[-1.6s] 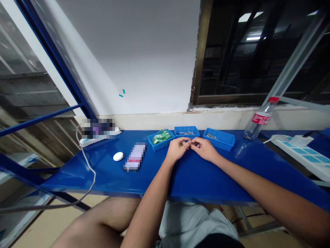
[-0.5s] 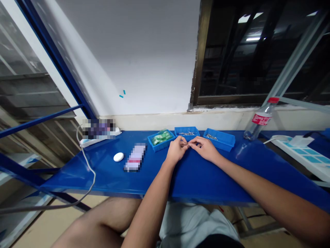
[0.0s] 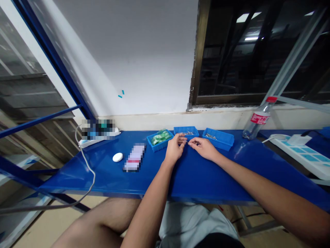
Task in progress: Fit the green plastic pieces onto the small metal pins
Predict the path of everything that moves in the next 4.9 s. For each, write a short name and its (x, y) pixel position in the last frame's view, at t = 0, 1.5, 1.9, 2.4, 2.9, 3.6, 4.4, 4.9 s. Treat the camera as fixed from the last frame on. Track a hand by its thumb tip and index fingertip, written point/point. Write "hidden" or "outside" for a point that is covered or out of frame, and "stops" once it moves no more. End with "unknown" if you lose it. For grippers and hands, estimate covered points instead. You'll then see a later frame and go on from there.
small blue plastic tray: (219, 139) (223, 144) (207, 143) (195, 141) (190, 141) (185, 139) (210, 133) (219, 138)
bunch of short metal parts: (211, 136) (215, 144) (202, 148) hidden hidden hidden (190, 153) (191, 151)
left hand: (185, 143)/(186, 137) (203, 160)/(193, 142) (203, 164)/(190, 137) unknown
right hand: (189, 143)/(189, 145) (228, 151)/(224, 131) (211, 147)/(208, 120) (193, 143)/(199, 120) (187, 143)/(193, 122) (184, 147)/(186, 124) (208, 129)/(216, 111) unknown

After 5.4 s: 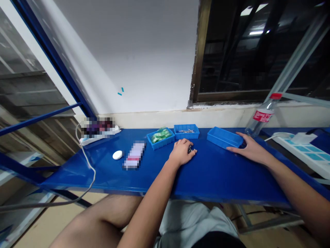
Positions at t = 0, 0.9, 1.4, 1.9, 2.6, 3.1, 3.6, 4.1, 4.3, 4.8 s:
small blue plastic tray: (225, 138) (214, 138) (218, 142) stops
small blue plastic tray: (186, 132) (186, 132) (185, 131) (197, 121) (202, 138) (190, 140) (186, 142) (196, 121) (193, 117) (187, 131)
bunch of metal pins: (187, 131) (187, 131) (187, 131) (196, 121) (196, 146) (194, 148) (192, 149) stops
left hand: (196, 151)/(194, 146) (193, 151)/(193, 150) (191, 154)/(191, 153) (195, 155)/(191, 151) (201, 164)/(189, 135) unknown
right hand: (228, 147)/(236, 133) (208, 135)/(209, 121) (192, 138)/(189, 123) (203, 128)/(199, 111) (204, 142)/(199, 116) (188, 146)/(184, 114) (190, 155)/(175, 125) (197, 132)/(188, 110) (197, 127)/(195, 115) (194, 137)/(195, 130)

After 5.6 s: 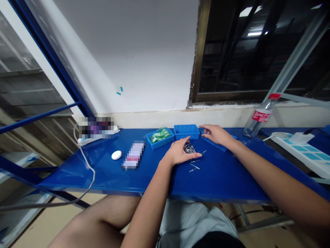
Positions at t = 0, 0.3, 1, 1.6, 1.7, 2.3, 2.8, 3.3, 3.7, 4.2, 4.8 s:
small blue plastic tray: (160, 138) (160, 138) (160, 138) (160, 138) (160, 138) (160, 138) (160, 138) (162, 137) (164, 130) (172, 136) (166, 140)
bunch of metal pins: (190, 149) (193, 152) (184, 150) (183, 152) (183, 152) (183, 152) (187, 153) stops
bunch of green plastic pieces: (160, 135) (160, 135) (160, 135) (160, 135) (160, 135) (160, 135) (160, 135) (164, 133) (162, 129) (171, 128) (169, 139)
left hand: (201, 157)/(192, 136) (207, 166)/(200, 141) (216, 172)/(214, 157) (202, 156)/(202, 151) (204, 157)/(203, 151) (210, 162)/(205, 151) (180, 137)/(174, 127) (169, 141)/(161, 130) (169, 135)/(160, 126) (167, 134)/(169, 130) (154, 132)/(161, 131)
right hand: (202, 135)/(198, 128) (201, 136)/(197, 130) (201, 135)/(196, 132) (201, 135)/(196, 133) (201, 136)/(196, 133) (202, 134)/(198, 128) (202, 132)/(201, 126) (201, 133)/(199, 127) (196, 133)/(193, 125) (179, 138)/(176, 123) (165, 142)/(162, 121)

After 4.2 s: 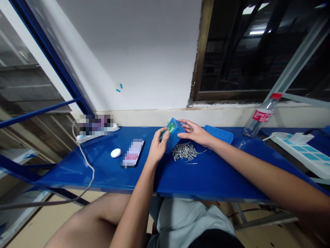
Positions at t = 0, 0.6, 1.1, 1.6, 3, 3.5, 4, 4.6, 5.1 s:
small blue plastic tray: (173, 134) (166, 139) (170, 131) (184, 112) (160, 130) (160, 130) stops
bunch of green plastic pieces: (171, 127) (170, 138) (169, 145) (178, 148) (176, 148) (175, 148) (172, 149) stops
left hand: (167, 133)/(169, 129) (154, 131)/(161, 129) (166, 136)/(166, 132) (173, 139)/(171, 138) (174, 142)/(172, 137) (175, 143)/(173, 136) (167, 132)/(169, 128) (166, 135)/(171, 132) (167, 136)/(173, 134)
right hand: (179, 137)/(177, 122) (165, 140)/(163, 119) (166, 129)/(168, 109) (184, 104)/(190, 86) (170, 132)/(167, 132) (177, 132)/(172, 126) (199, 130)/(198, 123) (199, 135)/(195, 132) (199, 134)/(195, 132)

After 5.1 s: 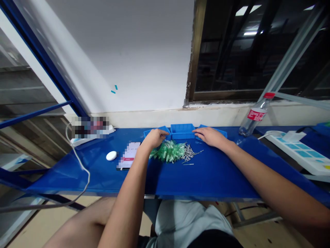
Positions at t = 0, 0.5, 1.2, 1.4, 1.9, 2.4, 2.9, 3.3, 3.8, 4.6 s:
left hand: (163, 137)/(170, 135) (162, 127)/(165, 125) (155, 133)/(156, 131) (156, 131)/(158, 129) (177, 126)/(179, 124) (182, 136)/(185, 133) (184, 137)/(183, 128) (187, 139)/(187, 132) (184, 137)/(183, 131) (184, 137)/(185, 133)
right hand: (196, 135)/(191, 132) (189, 139)/(185, 135) (165, 154)/(162, 156) (171, 148)/(167, 149) (186, 146)/(180, 145) (190, 137)/(187, 135) (189, 137)/(191, 133) (186, 142)/(184, 132) (187, 138)/(187, 133) (189, 136)/(190, 130)

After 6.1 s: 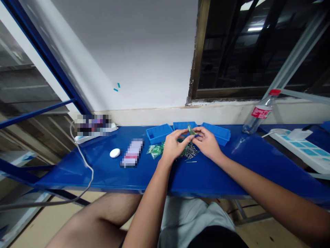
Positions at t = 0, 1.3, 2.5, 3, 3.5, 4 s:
small metal pin: hidden hidden hidden (199, 136) (190, 133) (186, 135)
left hand: (192, 137)/(190, 131) (157, 134)/(159, 136) (185, 135)/(188, 135) (185, 134)/(187, 134) (188, 136)/(191, 130) (186, 134)/(186, 131)
right hand: (190, 137)/(192, 131) (189, 139)/(186, 136) (194, 145)/(190, 140) (196, 139)/(196, 133) (194, 134)/(195, 134) (190, 139)/(190, 139)

